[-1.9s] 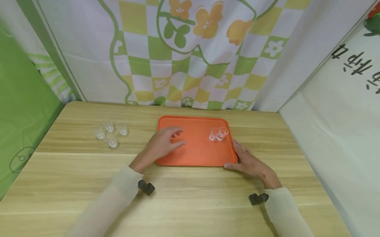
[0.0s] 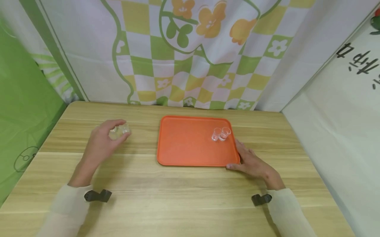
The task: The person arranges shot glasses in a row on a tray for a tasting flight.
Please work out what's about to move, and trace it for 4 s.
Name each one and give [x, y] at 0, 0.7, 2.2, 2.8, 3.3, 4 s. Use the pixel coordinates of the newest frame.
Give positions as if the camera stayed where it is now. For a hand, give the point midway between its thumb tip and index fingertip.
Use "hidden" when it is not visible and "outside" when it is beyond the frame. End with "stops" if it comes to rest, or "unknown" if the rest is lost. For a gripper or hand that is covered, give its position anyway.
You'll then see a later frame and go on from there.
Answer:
left hand: [131, 128] [118, 129] [103, 128] [104, 129] [104, 129] [102, 126]

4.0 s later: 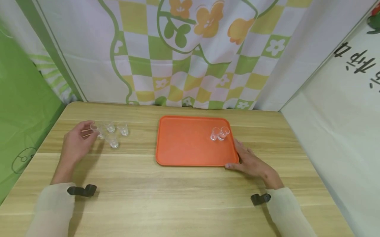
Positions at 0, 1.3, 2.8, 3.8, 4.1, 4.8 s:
clear shot glass: [98, 131] [113, 123] [162, 128] [183, 131] [189, 132] [200, 132]
left hand: [100, 126] [118, 120] [167, 125] [188, 131] [193, 131] [204, 132]

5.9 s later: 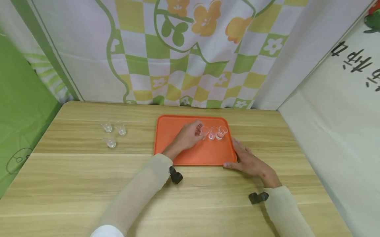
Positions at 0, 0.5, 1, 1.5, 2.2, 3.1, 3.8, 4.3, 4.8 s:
left hand: [207, 131] [208, 131] [209, 131] [207, 131] [194, 131] [173, 132] [145, 130] [126, 126] [116, 129]

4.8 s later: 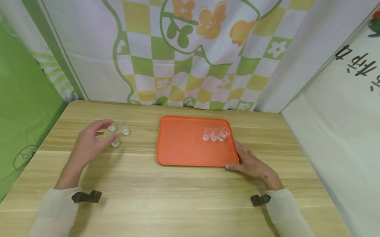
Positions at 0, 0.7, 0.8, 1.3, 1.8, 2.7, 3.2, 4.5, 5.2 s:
clear shot glass: [115, 142] [115, 142] [115, 142] [114, 139] [113, 140] [114, 139] [118, 136] [145, 133] [159, 132]
left hand: [120, 128] [119, 133] [119, 134] [120, 137] [121, 137] [121, 137] [126, 135] [152, 132] [165, 132]

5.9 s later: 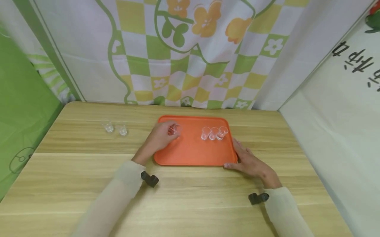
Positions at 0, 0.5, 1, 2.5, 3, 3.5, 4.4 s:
clear shot glass: [176, 132] [184, 132] [192, 133] [196, 133] stops
left hand: [183, 131] [190, 132] [197, 132] [202, 133] [202, 133] [200, 132] [181, 127]

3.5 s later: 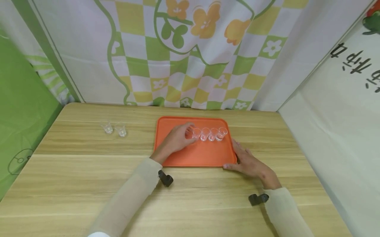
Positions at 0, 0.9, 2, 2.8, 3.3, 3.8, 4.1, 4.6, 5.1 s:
left hand: [199, 133] [181, 128] [154, 124] [134, 123] [121, 121] [114, 120] stops

